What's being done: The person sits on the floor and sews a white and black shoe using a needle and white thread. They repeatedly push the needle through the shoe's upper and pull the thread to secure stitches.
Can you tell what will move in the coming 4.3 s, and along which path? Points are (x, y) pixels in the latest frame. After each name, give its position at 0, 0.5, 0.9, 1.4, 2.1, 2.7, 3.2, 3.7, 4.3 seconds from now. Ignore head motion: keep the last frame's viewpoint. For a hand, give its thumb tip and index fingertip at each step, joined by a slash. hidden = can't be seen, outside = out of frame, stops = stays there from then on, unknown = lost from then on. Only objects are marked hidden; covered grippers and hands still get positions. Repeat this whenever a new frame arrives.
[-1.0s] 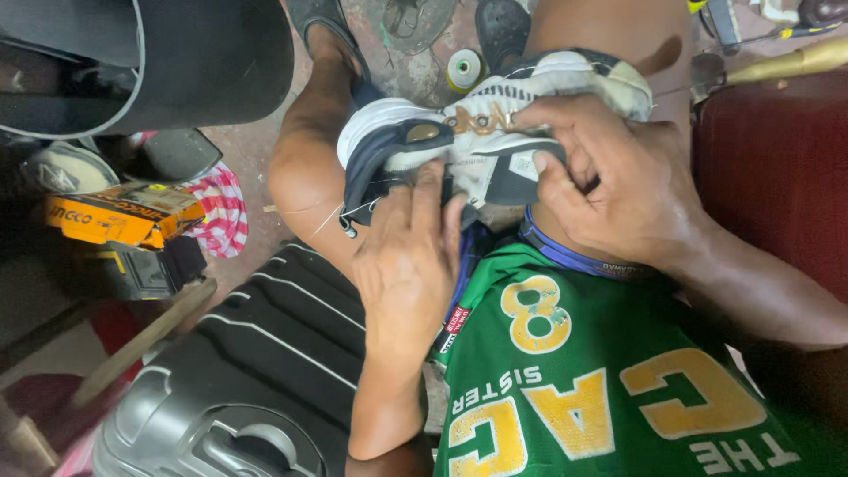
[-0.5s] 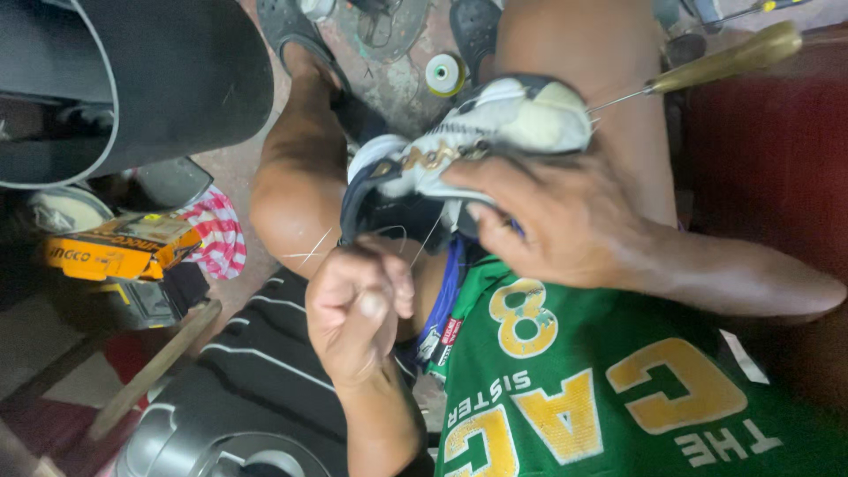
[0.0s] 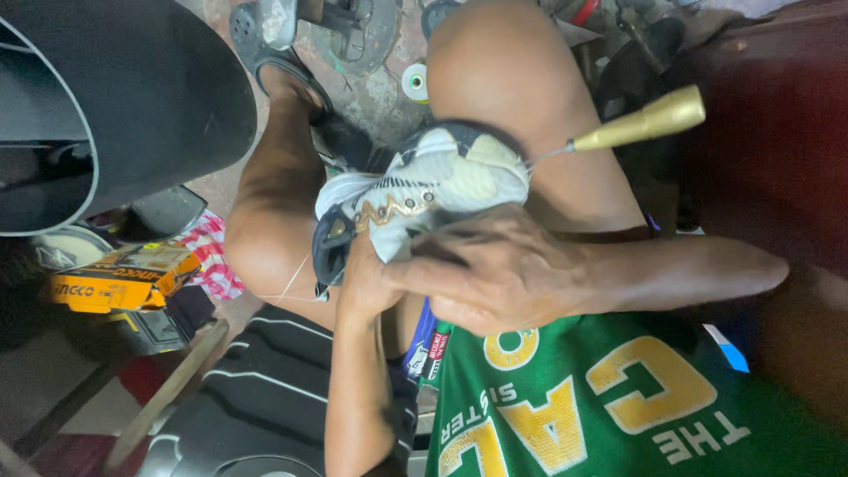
white and black sneaker: (417, 196) (398, 201) (397, 191) (396, 197) (393, 195) (400, 185) (401, 180) (396, 199) (407, 198)
wooden-handled stitching awl: (629, 129) (614, 170) (610, 165) (597, 164) (602, 156) (619, 130) (616, 141) (663, 114) (650, 166)
white thread: (294, 281) hidden hidden hidden hidden hidden (535, 151) (548, 161) (564, 164)
left hand: (422, 246)/(418, 205) (406, 249)/(402, 217) (406, 247)/(399, 196) (407, 250)/(404, 201) (409, 239)/(407, 202) (419, 230)/(422, 197) (420, 222)/(419, 201) (371, 240)/(380, 217) (560, 168)/(557, 141)
right hand: (442, 294)/(388, 268) (581, 194)/(571, 145) (567, 181)/(565, 165) (539, 178)/(539, 162) (564, 180)/(546, 153) (550, 172)/(615, 129) (549, 170)/(573, 145) (602, 140)/(643, 121) (598, 179)/(623, 155)

